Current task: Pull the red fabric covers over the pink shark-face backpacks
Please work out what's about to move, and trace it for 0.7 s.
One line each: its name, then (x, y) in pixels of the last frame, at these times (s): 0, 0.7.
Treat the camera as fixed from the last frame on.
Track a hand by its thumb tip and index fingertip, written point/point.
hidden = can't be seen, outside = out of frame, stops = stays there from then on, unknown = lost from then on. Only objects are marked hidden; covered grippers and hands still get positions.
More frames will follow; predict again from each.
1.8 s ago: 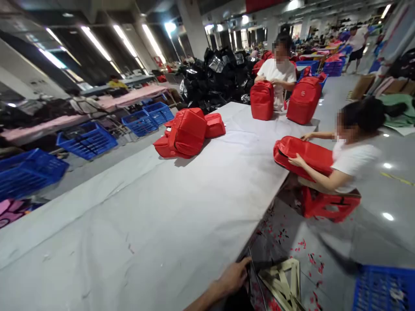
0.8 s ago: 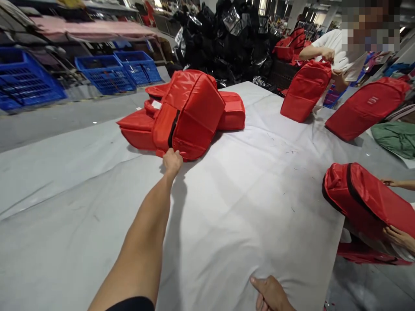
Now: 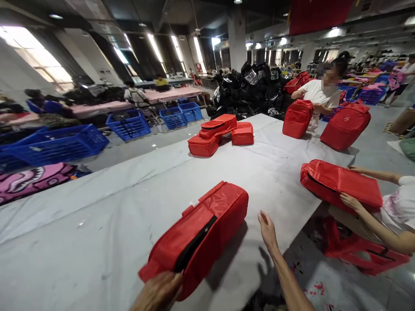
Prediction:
pink shark backpack with red lining: (198, 235) outside
left hand: (169, 286)/(174, 294) outside
right hand: (258, 216)/(258, 213) outside/(258, 278)

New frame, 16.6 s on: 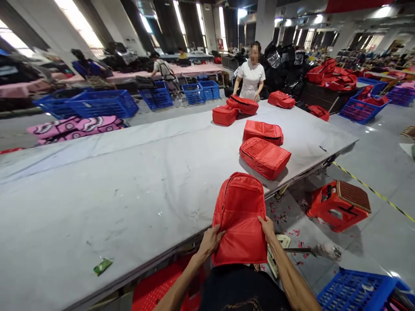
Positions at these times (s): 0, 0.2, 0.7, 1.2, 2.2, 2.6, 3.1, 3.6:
red inside-out backpack with pink interior: (240, 220) (237, 201) (234, 190) (230, 191) (229, 195) (231, 201) (219, 204) (241, 227)
left hand: (223, 230)/(220, 232) (216, 221)/(216, 221) (215, 193)/(205, 185) (213, 200)/(207, 194) (220, 204)/(213, 199) (221, 236)/(231, 229) (229, 219)/(234, 207) (237, 255)/(243, 254)

